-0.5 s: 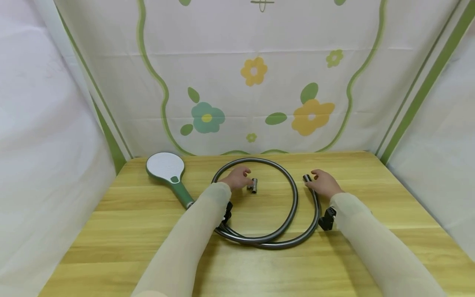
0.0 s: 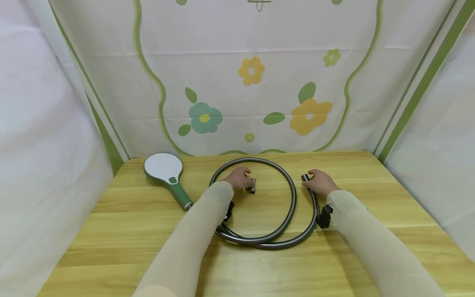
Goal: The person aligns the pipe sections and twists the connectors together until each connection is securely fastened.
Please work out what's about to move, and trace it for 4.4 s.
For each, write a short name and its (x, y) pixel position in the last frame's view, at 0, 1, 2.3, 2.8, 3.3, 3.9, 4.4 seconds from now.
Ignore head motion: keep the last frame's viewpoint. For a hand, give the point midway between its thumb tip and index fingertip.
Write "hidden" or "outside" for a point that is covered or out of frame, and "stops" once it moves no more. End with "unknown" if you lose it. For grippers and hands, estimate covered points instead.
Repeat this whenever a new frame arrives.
small metal T-connector: (252, 186) (253, 186) (251, 185) (248, 184) (246, 184) (246, 173) (248, 172)
left hand: (253, 178) (253, 186) (254, 183) (251, 182) (249, 181) (250, 169) (251, 167)

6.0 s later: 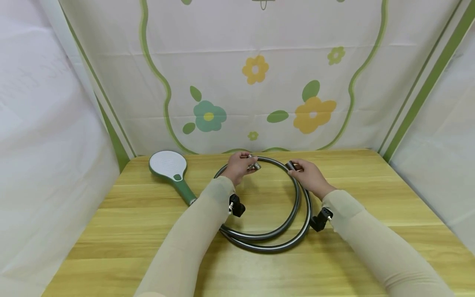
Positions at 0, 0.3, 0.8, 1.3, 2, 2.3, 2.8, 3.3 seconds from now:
small metal T-connector: (254, 163) (255, 161) (257, 159) (260, 158) (264, 157) (265, 157) stops
left hand: (255, 156) (255, 153) (258, 152) (262, 151) (265, 149) (267, 149) (270, 151) (271, 151)
right hand: (291, 167) (288, 166) (284, 167) (282, 166) (279, 167) stops

